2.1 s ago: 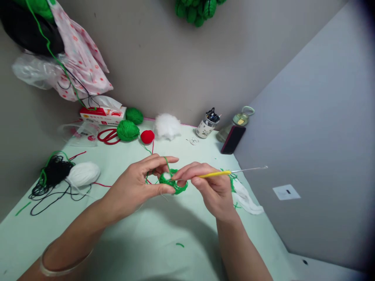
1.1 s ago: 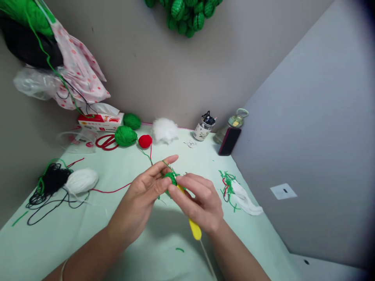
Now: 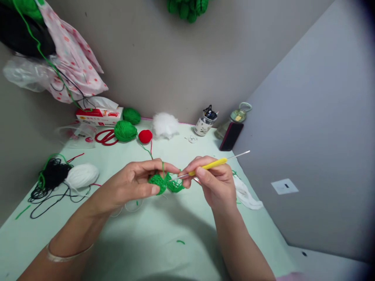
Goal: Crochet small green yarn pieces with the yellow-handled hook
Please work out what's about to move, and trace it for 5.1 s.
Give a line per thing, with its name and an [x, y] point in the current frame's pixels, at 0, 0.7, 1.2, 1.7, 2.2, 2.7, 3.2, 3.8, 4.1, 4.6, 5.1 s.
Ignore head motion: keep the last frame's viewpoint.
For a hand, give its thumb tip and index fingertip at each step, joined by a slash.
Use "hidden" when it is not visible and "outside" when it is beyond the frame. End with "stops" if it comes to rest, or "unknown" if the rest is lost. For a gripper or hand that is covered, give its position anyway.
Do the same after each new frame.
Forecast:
yellow-handled crochet hook: [213, 164] [217, 161] [217, 172] [212, 161] [210, 193] [207, 212] [223, 179] [211, 164] [214, 172] [213, 161] [219, 166]
small green crochet piece: [164, 183] [173, 180] [173, 179] [171, 180] [170, 178] [171, 177] [171, 177] [172, 177] [175, 179] [171, 180] [173, 181]
left hand: [164, 187]/[178, 171] [169, 176]/[182, 161] [181, 186]/[183, 159] [177, 183]/[181, 158] [174, 176]/[177, 156] [171, 166]/[181, 154] [169, 173]/[175, 151] [164, 166]/[179, 155] [175, 179]/[180, 156] [176, 183]/[179, 159] [176, 179]/[179, 155]
right hand: [196, 169]/[188, 172] [200, 165]/[191, 168] [190, 171]/[182, 169] [197, 165]/[187, 168] [181, 180]/[170, 179] [182, 184]/[172, 180] [192, 173]/[186, 171] [192, 166]/[183, 164] [188, 169]/[178, 168] [197, 165]/[185, 170] [198, 168]/[186, 172]

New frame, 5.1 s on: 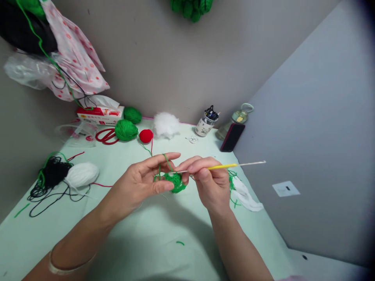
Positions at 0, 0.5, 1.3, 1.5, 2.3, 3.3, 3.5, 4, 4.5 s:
yellow-handled crochet hook: [221, 167] [216, 163] [217, 168] [214, 169] [200, 211] [222, 162] [225, 167] [225, 175] [219, 158]
left hand: [177, 180]/[180, 155] [177, 178]/[178, 155] [173, 178]/[177, 160] [171, 179]/[175, 169] [175, 171]/[173, 152] [171, 171]/[173, 150] [169, 167]/[178, 152] [175, 173]/[177, 151] [176, 178]/[175, 150]
right hand: [200, 169]/[188, 173] [197, 168]/[187, 174] [192, 172]/[180, 174] [189, 173]/[177, 176] [176, 182]/[166, 180] [203, 164]/[191, 166] [203, 168]/[193, 168] [197, 172]/[184, 171] [202, 162]/[193, 168]

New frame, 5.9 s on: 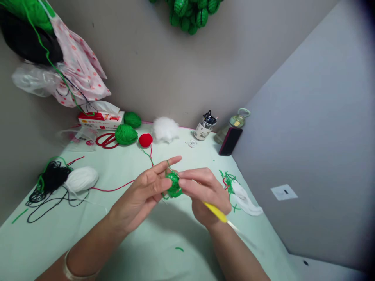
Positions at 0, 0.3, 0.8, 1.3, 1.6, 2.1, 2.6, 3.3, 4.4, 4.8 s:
yellow-handled crochet hook: [216, 212] [225, 183] [217, 165] [213, 179] [210, 164] [213, 186] [216, 195] [214, 192] [216, 164] [217, 176]
left hand: [173, 175]/[179, 157] [173, 181]/[173, 152] [166, 170]/[180, 163] [177, 183]/[176, 156] [177, 185]/[176, 158] [173, 182]/[174, 158] [170, 175]/[168, 155] [176, 177]/[170, 150] [166, 170]/[182, 166] [174, 177]/[182, 161]
right hand: [187, 189]/[177, 184] [195, 180]/[188, 177] [202, 166]/[194, 169] [187, 175]/[177, 175] [194, 169]/[186, 172] [183, 183]/[174, 185] [187, 182]/[175, 180] [183, 182]/[173, 178] [201, 166]/[193, 169] [191, 174]/[184, 174]

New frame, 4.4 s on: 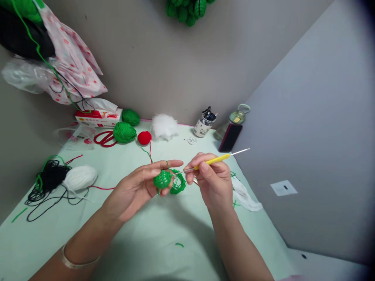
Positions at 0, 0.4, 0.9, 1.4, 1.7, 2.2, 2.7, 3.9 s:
yellow-handled crochet hook: [215, 160] [216, 173] [212, 164] [216, 161] [218, 181] [191, 221] [222, 187] [208, 162]
left hand: [164, 167]/[180, 163] [173, 175]/[180, 158] [179, 184]/[179, 159] [177, 185]/[178, 158] [175, 181]/[178, 159] [171, 173]/[178, 157] [167, 177]/[171, 151] [159, 171]/[179, 166]
right hand: [200, 163]/[192, 166] [189, 171]/[182, 171] [191, 167]/[184, 169] [197, 168]/[187, 171] [187, 180]/[177, 182] [175, 184]/[165, 181] [189, 180]/[180, 176] [194, 164]/[188, 168]

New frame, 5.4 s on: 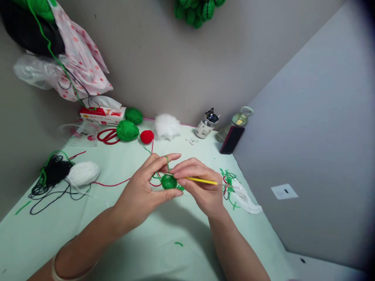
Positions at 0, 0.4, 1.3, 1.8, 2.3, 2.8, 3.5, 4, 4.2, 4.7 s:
yellow-handled crochet hook: [204, 181] [208, 168] [215, 167] [214, 163] [213, 160] [218, 167] [236, 192] [204, 228] [200, 243] [211, 221]
small green crochet piece: [170, 182] [172, 179] [177, 182] [176, 180] [174, 182] [172, 182] [174, 181] [168, 174] stops
left hand: [185, 189]/[181, 155] [179, 186]/[182, 158] [180, 182]/[179, 152] [180, 184]/[180, 152] [177, 187]/[184, 159] [175, 187]/[185, 164] [173, 179]/[188, 161] [169, 177]/[183, 154] [167, 178]/[177, 151] [172, 175]/[171, 154]
right hand: [177, 180]/[174, 177] [190, 169]/[184, 167] [197, 167]/[190, 167] [199, 165]/[192, 167] [204, 163]/[194, 168] [199, 174]/[189, 177] [194, 187]/[182, 184] [182, 186]/[172, 182] [176, 192]/[164, 194] [182, 183]/[173, 181]

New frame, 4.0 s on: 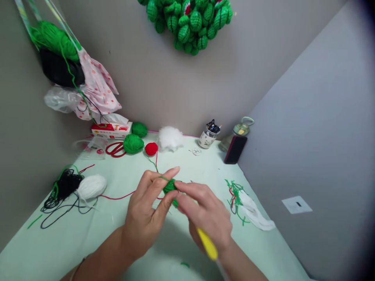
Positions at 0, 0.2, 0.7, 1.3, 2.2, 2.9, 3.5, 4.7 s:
yellow-handled crochet hook: [207, 244] [204, 260] [214, 236] [220, 220] [231, 198] [222, 177] [214, 178] [211, 187]
small green crochet piece: [171, 188] [174, 189] [174, 189] [177, 193] [177, 192] [174, 194] [179, 194] [179, 193]
left hand: [172, 190]/[185, 169] [170, 191]/[179, 166] [176, 189]/[173, 168] [177, 188]/[180, 163] [175, 183]/[176, 162] [170, 176]/[188, 176] [181, 191]/[184, 171] [182, 191]/[172, 153]
right hand: [185, 200]/[175, 196] [179, 206]/[167, 208] [185, 196]/[176, 195] [192, 197]/[183, 193] [200, 190]/[195, 187] [204, 179]/[198, 180] [199, 179]/[191, 181] [186, 190]/[183, 183]

